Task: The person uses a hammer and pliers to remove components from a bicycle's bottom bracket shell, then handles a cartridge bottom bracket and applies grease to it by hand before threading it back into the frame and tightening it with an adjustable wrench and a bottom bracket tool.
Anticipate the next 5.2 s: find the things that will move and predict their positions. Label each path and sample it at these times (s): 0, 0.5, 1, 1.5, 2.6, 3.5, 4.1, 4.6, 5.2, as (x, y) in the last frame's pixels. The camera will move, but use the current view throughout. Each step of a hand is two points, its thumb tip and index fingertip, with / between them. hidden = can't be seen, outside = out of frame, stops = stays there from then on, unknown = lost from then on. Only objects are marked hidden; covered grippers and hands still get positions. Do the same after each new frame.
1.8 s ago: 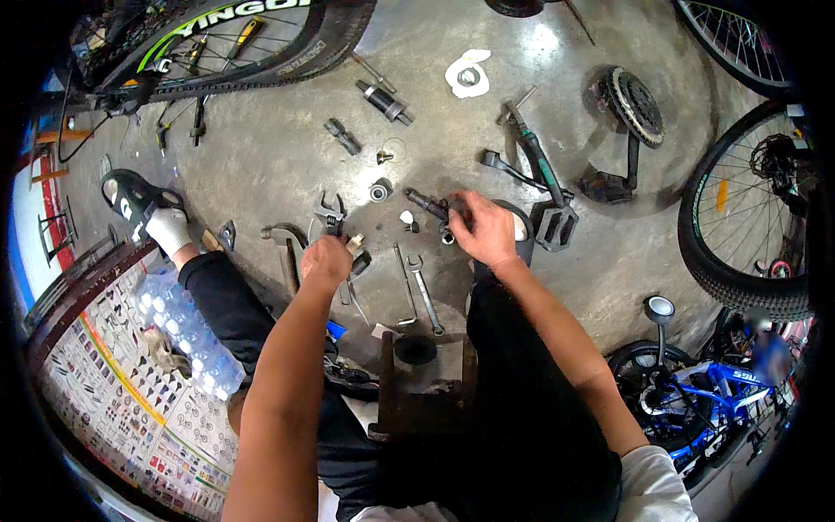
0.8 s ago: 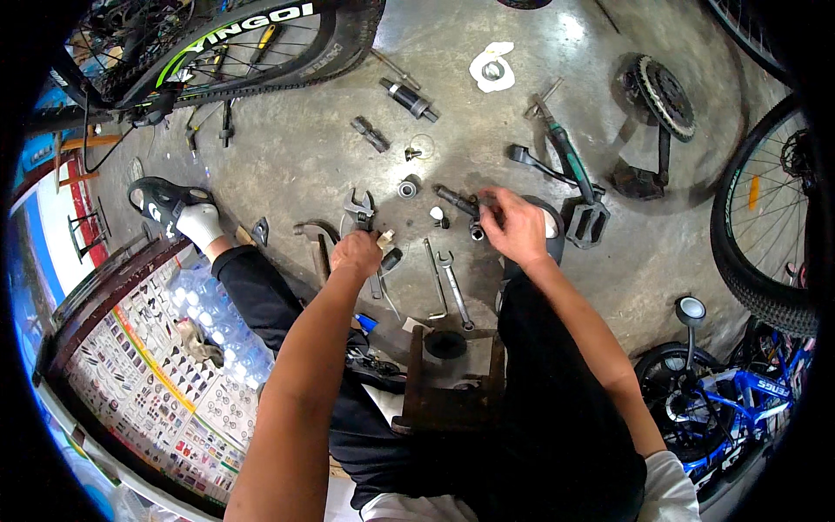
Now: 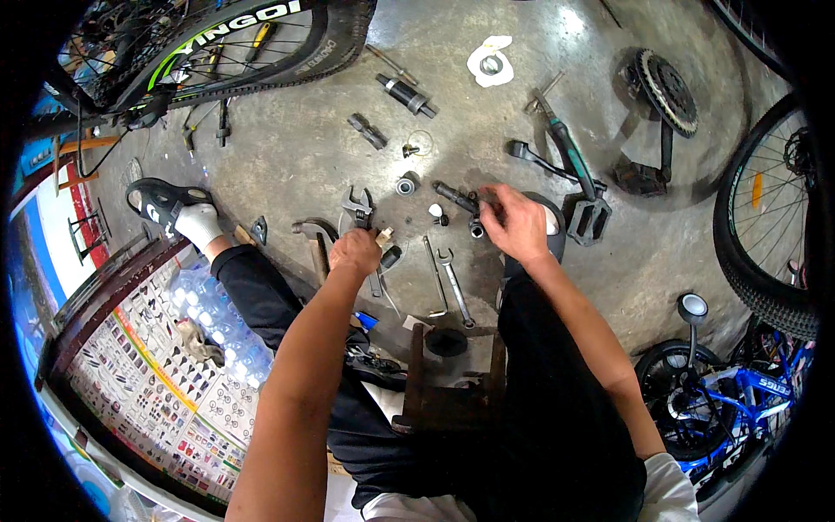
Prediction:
silver splined bottom bracket tool: (476, 230) (476, 230) (476, 230) (476, 230) (476, 230) (476, 230) (476, 230) (476, 230) (493, 212)
right hand: (486, 205)/(487, 190) (486, 205)/(487, 191) (490, 206)/(489, 192) (487, 205)/(487, 192) (486, 210)/(492, 199) (499, 198)/(500, 184) (466, 244)/(477, 214) (477, 243)/(484, 225) (481, 223)/(494, 205)

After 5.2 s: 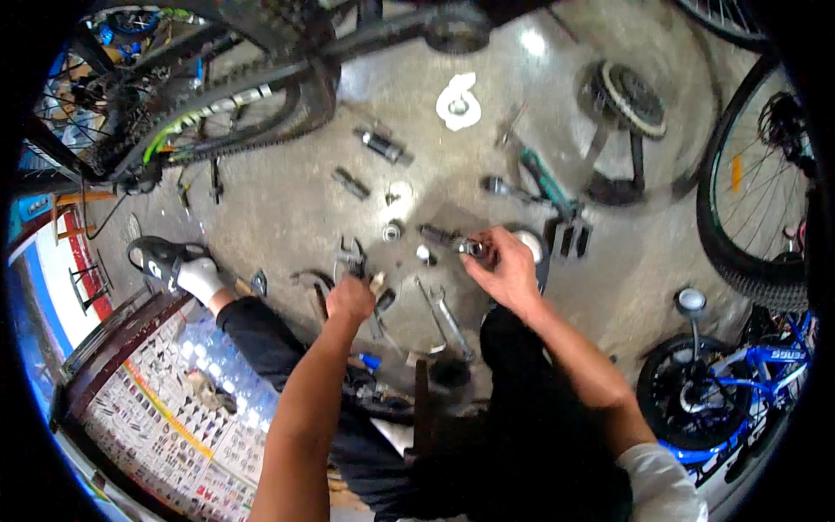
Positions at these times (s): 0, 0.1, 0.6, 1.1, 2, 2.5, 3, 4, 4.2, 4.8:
large adjustable wrench: (352, 265) (345, 267) (349, 265) (346, 267) (353, 263) (336, 281) (335, 242) (381, 158) (381, 163) (588, 183)
silver splined bottom bracket tool: (474, 247) (469, 225) (469, 73) (443, 59) (454, 58) (446, 66) (449, 73) (445, 57) (450, 58) (449, 70)
left hand: (361, 285)/(353, 290) (361, 284)/(351, 289) (364, 281)/(354, 289) (357, 286)/(346, 287) (367, 280)/(353, 284) (343, 299)/(332, 300) (388, 234)/(384, 232) (454, 131)/(433, 97) (464, 137)/(442, 99) (468, 137)/(414, 83)
right hand: (463, 259)/(474, 240) (467, 236)/(481, 219) (464, 104)/(498, 112) (438, 92)/(466, 100) (459, 90)/(476, 90) (432, 114)/(494, 103) (446, 128)/(515, 107) (441, 243)/(439, 181) (409, 246)/(412, 195) (541, 219)/(526, 200)

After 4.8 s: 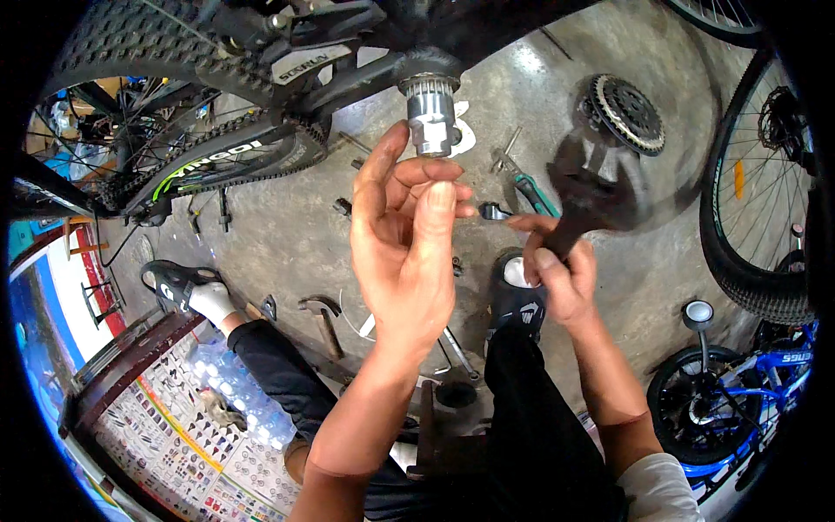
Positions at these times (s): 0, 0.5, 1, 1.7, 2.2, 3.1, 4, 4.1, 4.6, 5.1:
large adjustable wrench: (581, 211) (535, 139) (499, 120) (491, 123) (495, 136) (525, 123) (517, 128) (517, 126) (534, 133) (525, 136)
silver splined bottom bracket tool: (431, 117) (437, 110) (443, 102) (447, 101) (440, 113) (435, 100) (432, 110) (431, 108) (433, 113) (424, 111)
left hand: (449, 184)/(402, 129) (436, 152)/(414, 124) (440, 148)/(428, 126) (450, 145)/(455, 128) (452, 149)/(472, 121) (437, 135)/(476, 104) (313, 120)/(368, 67) (317, 110)/(361, 60) (321, 118)/(362, 65) (328, 85)/(345, 69)
right hand: (534, 248)/(520, 230) (545, 163)/(571, 159) (537, 133)/(579, 121) (524, 141)/(555, 121) (508, 150)/(556, 132) (543, 141)/(606, 134) (526, 142)/(599, 140) (525, 142)/(598, 140) (577, 146)/(641, 141) (565, 146)/(629, 142)

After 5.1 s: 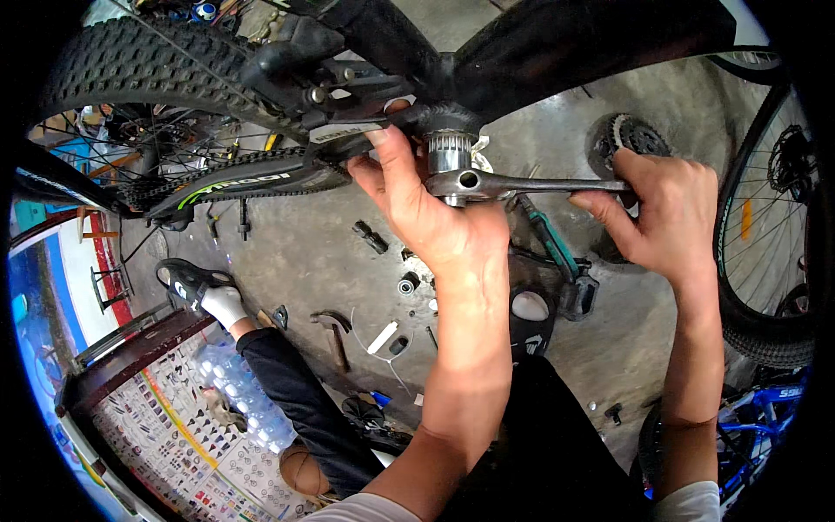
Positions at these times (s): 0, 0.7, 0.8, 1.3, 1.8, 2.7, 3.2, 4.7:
large adjustable wrench: (541, 185) (544, 185) (547, 185) (554, 179) (569, 184) (574, 181) (590, 182) (591, 154)
silver splined bottom bracket tool: (450, 161) (445, 159) (447, 159) (454, 158) (461, 152) (463, 145) (465, 146) (458, 124)
left hand: (362, 131)/(378, 112) (363, 128)/(364, 116) (365, 129)/(367, 119) (354, 148)/(381, 108) (405, 115)/(393, 116) (418, 105)/(401, 105) (397, 117)/(402, 108) (396, 104)/(408, 88)
right hand: (577, 198)/(638, 195) (567, 195)/(633, 200) (568, 197)/(634, 202) (575, 194)/(628, 196) (586, 203)/(637, 206) (595, 207)/(632, 196) (719, 49)/(703, 61) (711, 43)/(694, 54)

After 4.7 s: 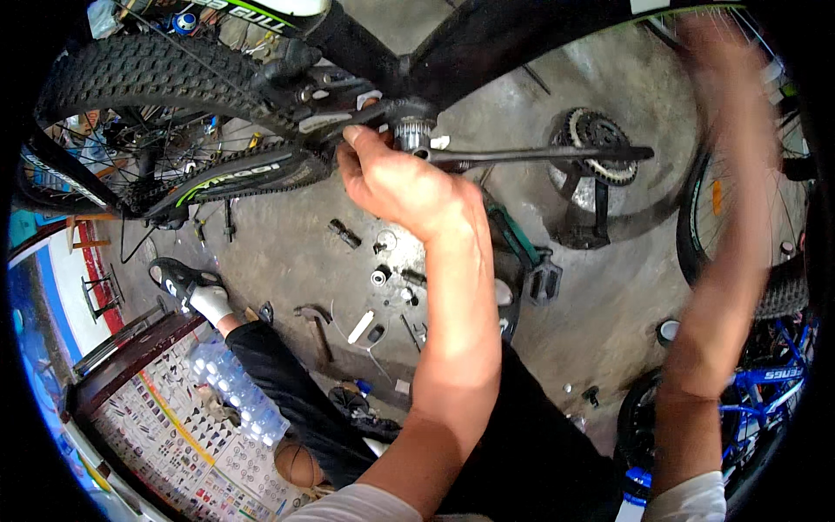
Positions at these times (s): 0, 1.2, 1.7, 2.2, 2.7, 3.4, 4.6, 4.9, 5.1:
large adjustable wrench: (528, 155) (532, 151) (531, 158) (533, 150) (522, 148) (526, 150) (480, 131) (469, 128) (469, 128)
silver splined bottom bracket tool: (412, 137) (429, 137) (428, 142) (423, 139) (428, 135) (422, 136) (416, 133) (475, 191) (445, 182)
left hand: (360, 123)/(371, 108) (354, 128)/(368, 103) (353, 120)/(377, 103) (351, 118)/(375, 101) (351, 117)/(373, 103) (355, 111)/(366, 103) (343, 104)/(355, 95) (353, 124)/(385, 128) (395, 203)/(410, 206)
right hand: (654, 44)/(640, 55) (579, 58)/(595, 93) (584, 58)/(599, 89) (642, 27)/(642, 48) (585, 49)/(593, 77) (603, 43)/(610, 47) (489, 165)/(481, 116) (465, 202)/(466, 170) (460, 234)/(455, 219)

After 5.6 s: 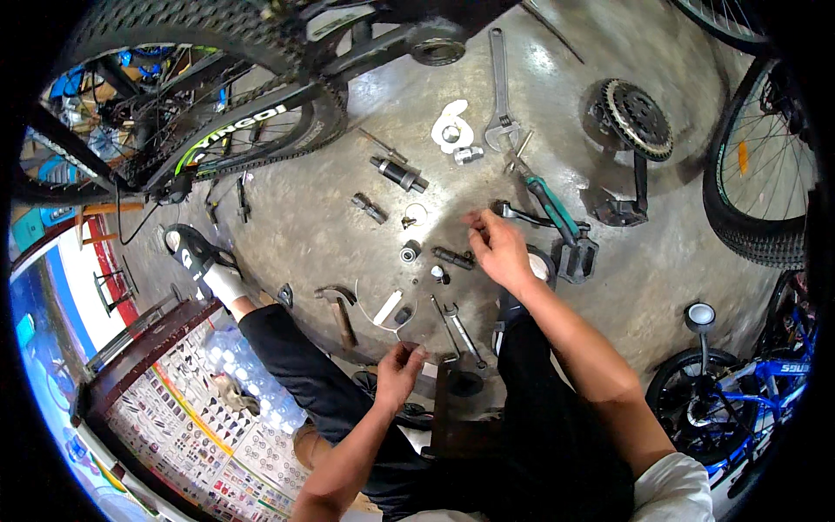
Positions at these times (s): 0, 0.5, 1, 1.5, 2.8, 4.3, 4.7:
claw hammer with wooden handle: (341, 315) (341, 315) (341, 315) (341, 315) (341, 306) (430, 246) (441, 249)
black cartridge bottom bracket: (398, 174) (398, 174) (398, 174) (398, 174) (395, 171) (476, 218) (471, 218)
left hand: (418, 349)/(419, 353) (425, 360)/(423, 356) (464, 363)/(456, 354) (407, 428)/(403, 419) (357, 322)/(339, 321) (447, 254)/(435, 259) (455, 267)/(444, 267)
right hand: (472, 234)/(470, 223) (488, 224)/(484, 212) (594, 288)/(600, 276) (609, 355)/(613, 344) (403, 180)/(408, 154) (483, 228)/(489, 208) (495, 212)/(493, 212)

